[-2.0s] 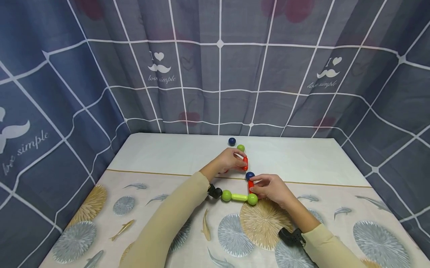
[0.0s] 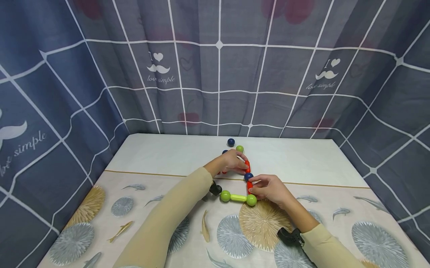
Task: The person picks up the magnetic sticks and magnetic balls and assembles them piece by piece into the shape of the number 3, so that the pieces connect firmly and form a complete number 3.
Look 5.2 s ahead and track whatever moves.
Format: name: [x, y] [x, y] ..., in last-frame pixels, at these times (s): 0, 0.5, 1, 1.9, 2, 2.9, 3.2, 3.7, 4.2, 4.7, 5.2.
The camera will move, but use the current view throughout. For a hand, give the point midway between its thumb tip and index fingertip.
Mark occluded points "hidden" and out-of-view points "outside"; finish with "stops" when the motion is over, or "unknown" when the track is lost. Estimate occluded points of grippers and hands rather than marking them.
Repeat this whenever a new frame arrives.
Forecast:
dark blue magnetic ball: [224, 152] [225, 153] [227, 155] [235, 155] [238, 156] [246, 159] [246, 160] stops
left hand: [247, 167] [240, 158] [228, 151] [234, 155] [236, 156] [244, 160] [244, 160] [236, 154] [219, 161] [214, 168] [214, 173]
right hand: [248, 188] [250, 181] [246, 177] stops

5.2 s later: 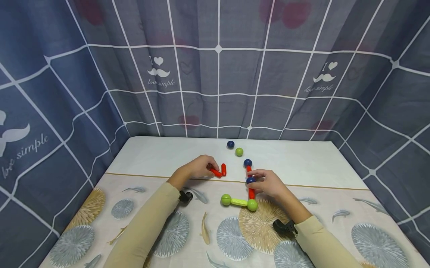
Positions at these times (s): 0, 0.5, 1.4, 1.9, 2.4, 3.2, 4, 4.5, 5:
red magnetic stick: [216, 173] [222, 168] [240, 160] stops
dark blue magnetic ball: [230, 144] [230, 144] [230, 144] [230, 144] [230, 144] [230, 144] [231, 147] [229, 149] [228, 155]
left hand: [214, 175] [221, 171] [240, 163] [241, 164] [241, 163] [231, 144] [231, 147] [229, 148] [228, 156]

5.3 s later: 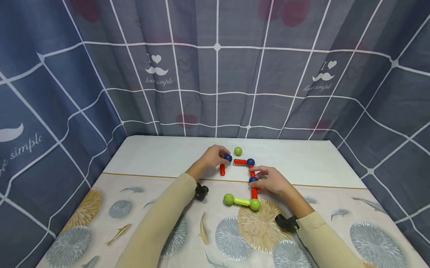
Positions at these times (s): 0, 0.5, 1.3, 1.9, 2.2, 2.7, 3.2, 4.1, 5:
red magnetic stick: [222, 170] [222, 170] [221, 171] [221, 174] [224, 175] [233, 178] [238, 179] stops
left hand: [228, 160] [229, 162] [218, 167] [219, 177] [223, 179] [233, 182] [238, 183] [239, 160] [238, 149]

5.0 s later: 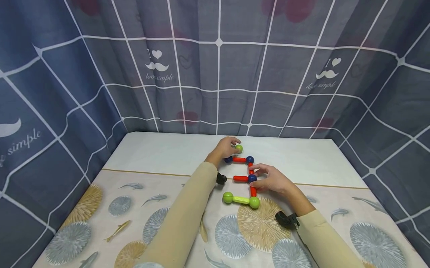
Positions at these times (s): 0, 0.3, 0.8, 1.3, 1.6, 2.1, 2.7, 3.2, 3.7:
green magnetic ball: [239, 149] [238, 149] [236, 146] [235, 151] [232, 157] [226, 170] stops
left hand: [239, 147] [239, 148] [237, 146] [235, 151] [233, 157] [227, 171] stops

